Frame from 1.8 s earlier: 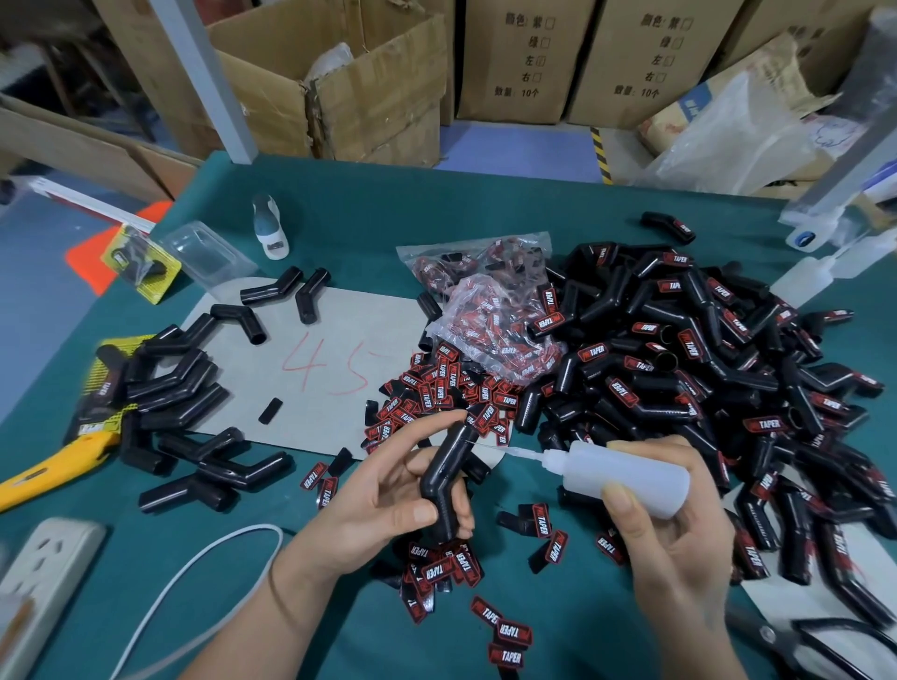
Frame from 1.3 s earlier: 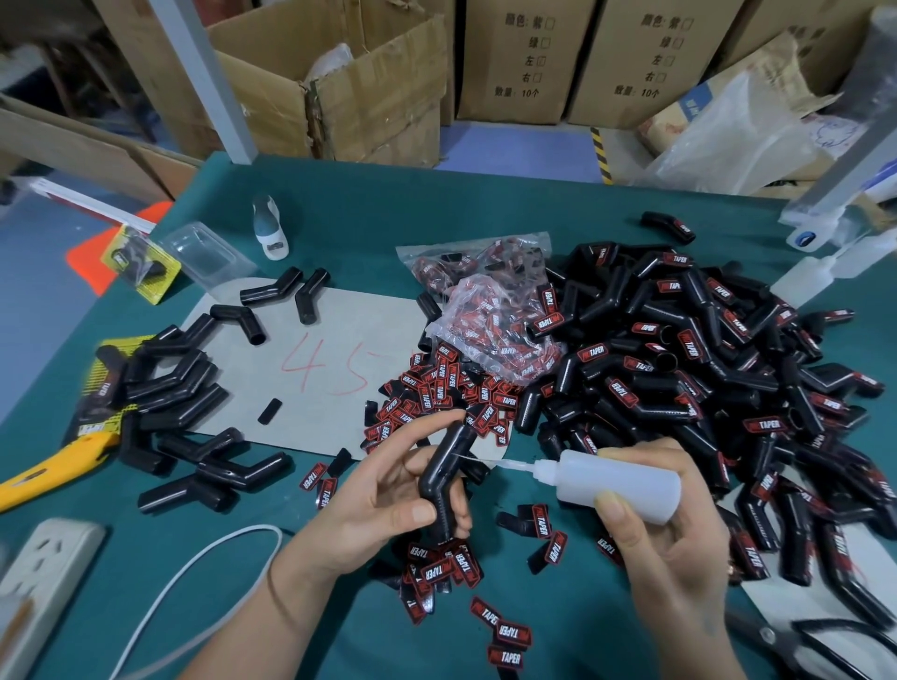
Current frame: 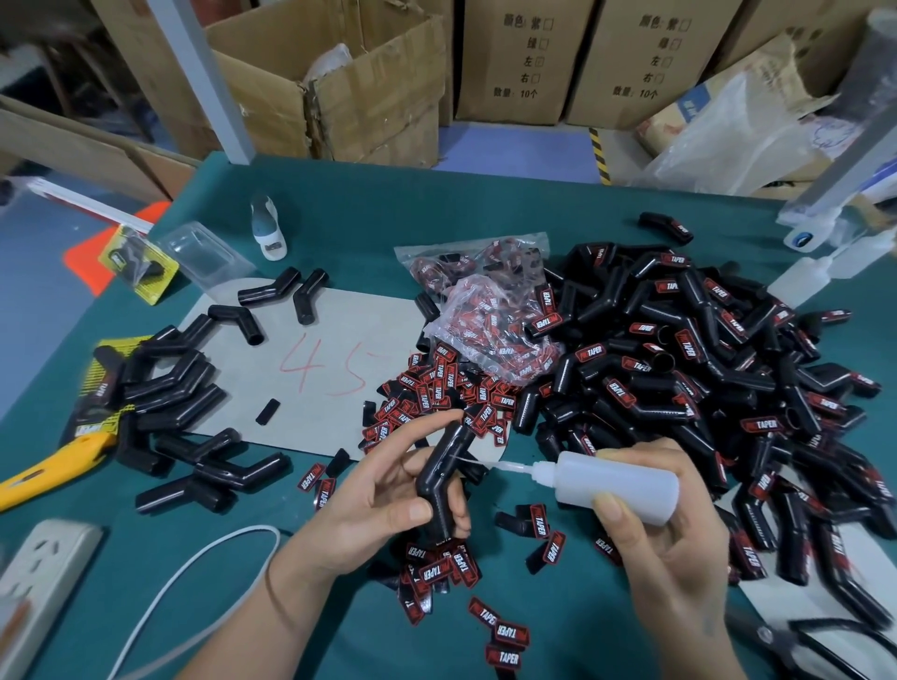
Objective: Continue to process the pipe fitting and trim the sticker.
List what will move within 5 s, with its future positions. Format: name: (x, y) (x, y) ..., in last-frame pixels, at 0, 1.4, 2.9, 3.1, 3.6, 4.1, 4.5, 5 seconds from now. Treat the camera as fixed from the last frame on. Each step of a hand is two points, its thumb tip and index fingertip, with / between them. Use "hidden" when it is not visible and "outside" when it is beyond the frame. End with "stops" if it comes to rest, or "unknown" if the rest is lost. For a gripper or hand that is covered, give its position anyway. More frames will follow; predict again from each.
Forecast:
black angled pipe fitting: (433, 480) (431, 479) (430, 477) (431, 479) (432, 479) (421, 464) (384, 401) (393, 405)
white needle-tip glue bottle: (614, 487) (619, 481) (616, 478) (621, 476) (625, 474) (631, 469) (526, 466) (522, 465)
left hand: (440, 486)/(451, 408) (435, 485)/(446, 410) (435, 483)/(446, 407) (437, 486)/(446, 409) (438, 485)/(448, 409) (429, 475)/(438, 395) (377, 410)/(390, 384) (380, 410)/(397, 397)
right hand: (603, 490)/(608, 451) (606, 489)/(611, 450) (610, 486)/(614, 452) (612, 486)/(622, 451) (616, 480)/(624, 446) (622, 474)/(629, 441) (507, 478)/(513, 452) (517, 477)/(539, 430)

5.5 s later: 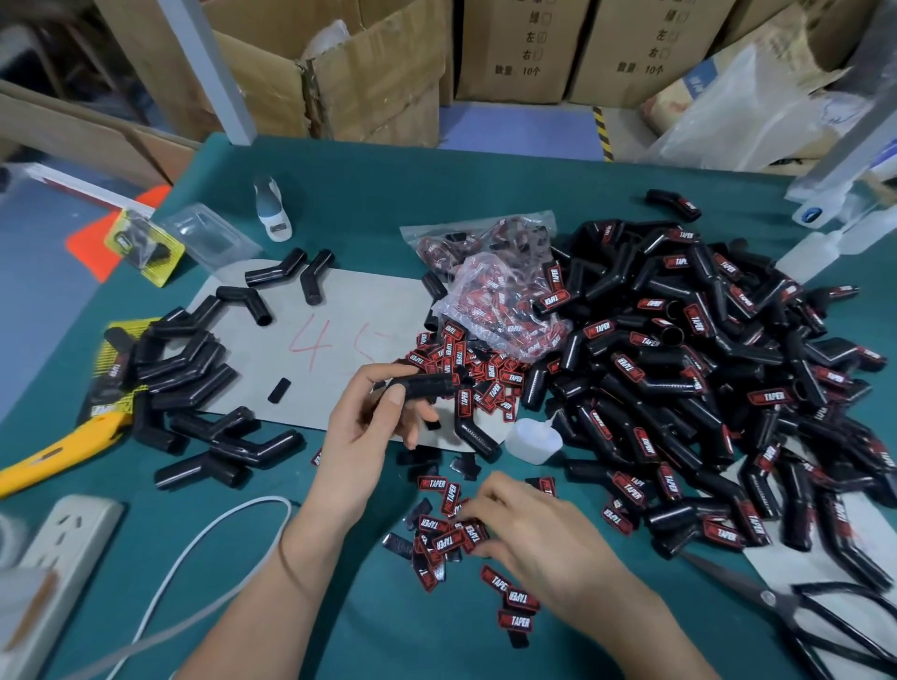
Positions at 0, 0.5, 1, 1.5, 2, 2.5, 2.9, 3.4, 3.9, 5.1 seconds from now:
black angled pipe fitting: (411, 387) (414, 396) (435, 415) (452, 445) stops
red and black TAPER sticker: hidden (446, 546) (512, 487) (474, 483) stops
left hand: (398, 387)/(416, 376) (421, 402)/(428, 373) (437, 422)/(439, 397) (444, 433)/(442, 387) (445, 435)/(446, 391) (450, 439)/(449, 395) (452, 442)/(451, 398) (453, 439)/(452, 396) (454, 439)/(455, 398) (453, 444)/(451, 405)
right hand: (467, 534)/(452, 506) (469, 525)/(458, 528) (507, 482)/(519, 477) (476, 482)/(484, 487) (468, 480)/(480, 491) (471, 475)/(482, 487) (472, 470)/(484, 485) stops

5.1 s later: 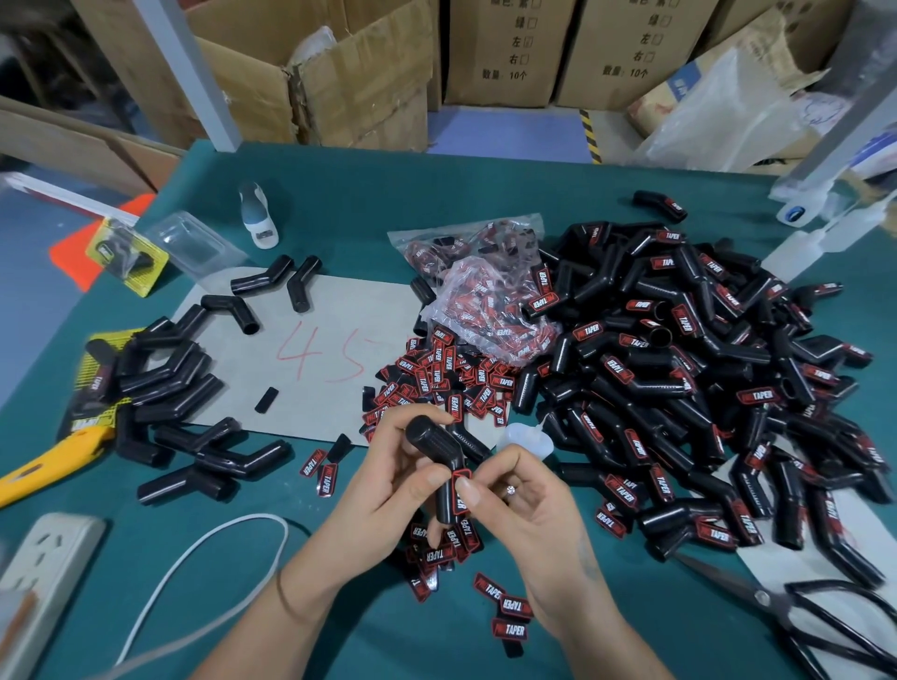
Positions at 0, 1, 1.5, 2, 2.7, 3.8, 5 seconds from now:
red and black TAPER sticker: (461, 492) (467, 455) (471, 470) (471, 472) (477, 479) (480, 480) (469, 474)
left hand: (442, 452)/(439, 412) (444, 454)/(434, 421) (452, 460)/(445, 437) (455, 461)/(449, 436) (460, 470)/(459, 441) (462, 476)/(469, 443) (457, 464)/(460, 446)
right hand: (461, 476)/(477, 492) (474, 479)/(467, 464) (476, 480)/(484, 488) (472, 492)/(481, 494) (470, 486)/(471, 493) (482, 484)/(482, 491) (481, 480)/(474, 476)

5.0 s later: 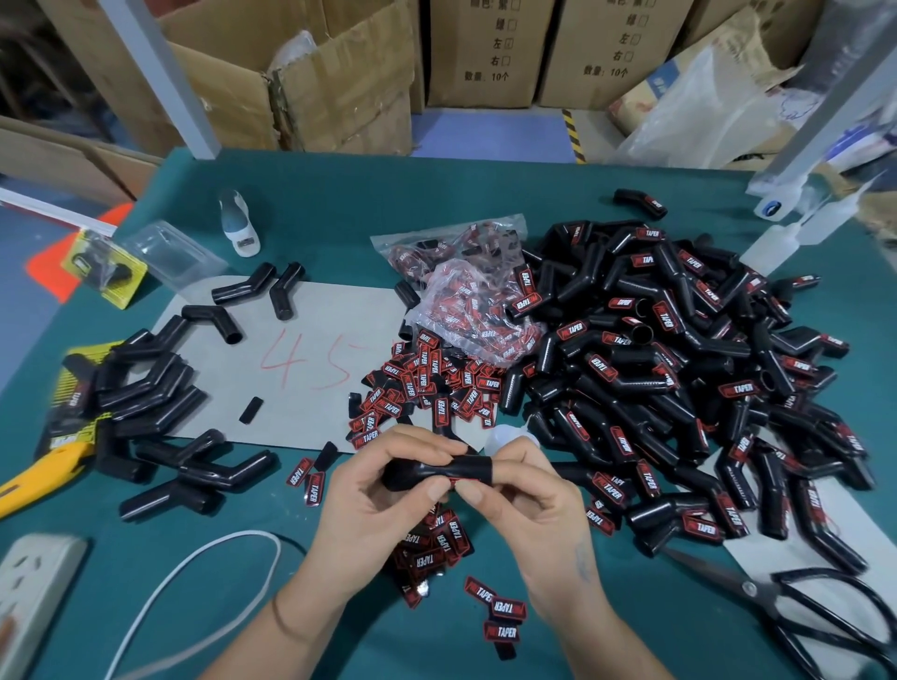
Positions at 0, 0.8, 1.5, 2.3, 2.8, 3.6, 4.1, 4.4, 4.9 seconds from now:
left hand: (441, 469)/(444, 450) (445, 474)/(449, 460) (440, 472)/(449, 463) (448, 471)/(454, 454) (445, 472)/(449, 455) (447, 474)/(456, 462) (451, 474)/(458, 459) stops
right hand: (465, 484)/(460, 480) (461, 483)/(461, 489) (471, 484)/(497, 466) (475, 478)/(475, 456) (481, 476)/(473, 456) (487, 471)/(479, 454) (473, 478)/(470, 452) (472, 483)/(474, 442) (478, 486)/(481, 440)

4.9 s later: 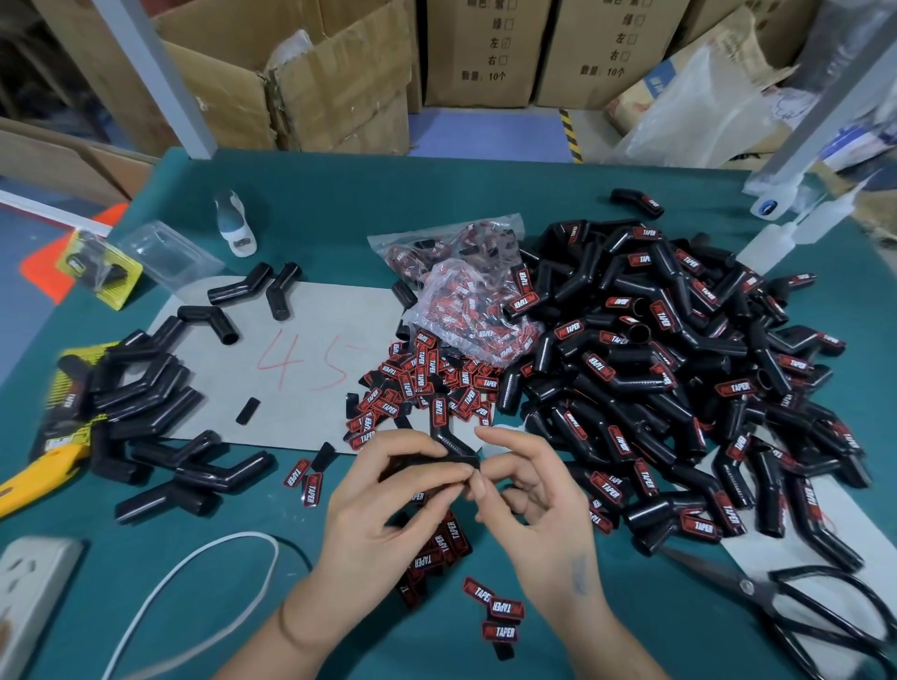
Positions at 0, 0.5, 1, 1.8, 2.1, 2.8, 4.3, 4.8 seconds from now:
black angled pipe fitting: (426, 468) (438, 468) (440, 478) (444, 484) (443, 483) (432, 481) (441, 493) (461, 508)
red and black TAPER sticker: (464, 467) (469, 459) (471, 471) (475, 477) (474, 480) (459, 489) (478, 493) (502, 503)
left hand: (452, 474)/(461, 457) (450, 477)/(463, 437) (452, 486)/(441, 444) (450, 491)/(432, 468) (447, 493)/(435, 471) (432, 480)/(429, 457) (462, 489)/(463, 477) (490, 506)/(493, 479)
right hand: (475, 485)/(479, 439) (470, 481)/(487, 419) (455, 491)/(486, 418) (460, 487)/(490, 417) (472, 483)/(492, 418) (476, 481)/(497, 414) (495, 501)/(495, 473) (509, 508)/(512, 481)

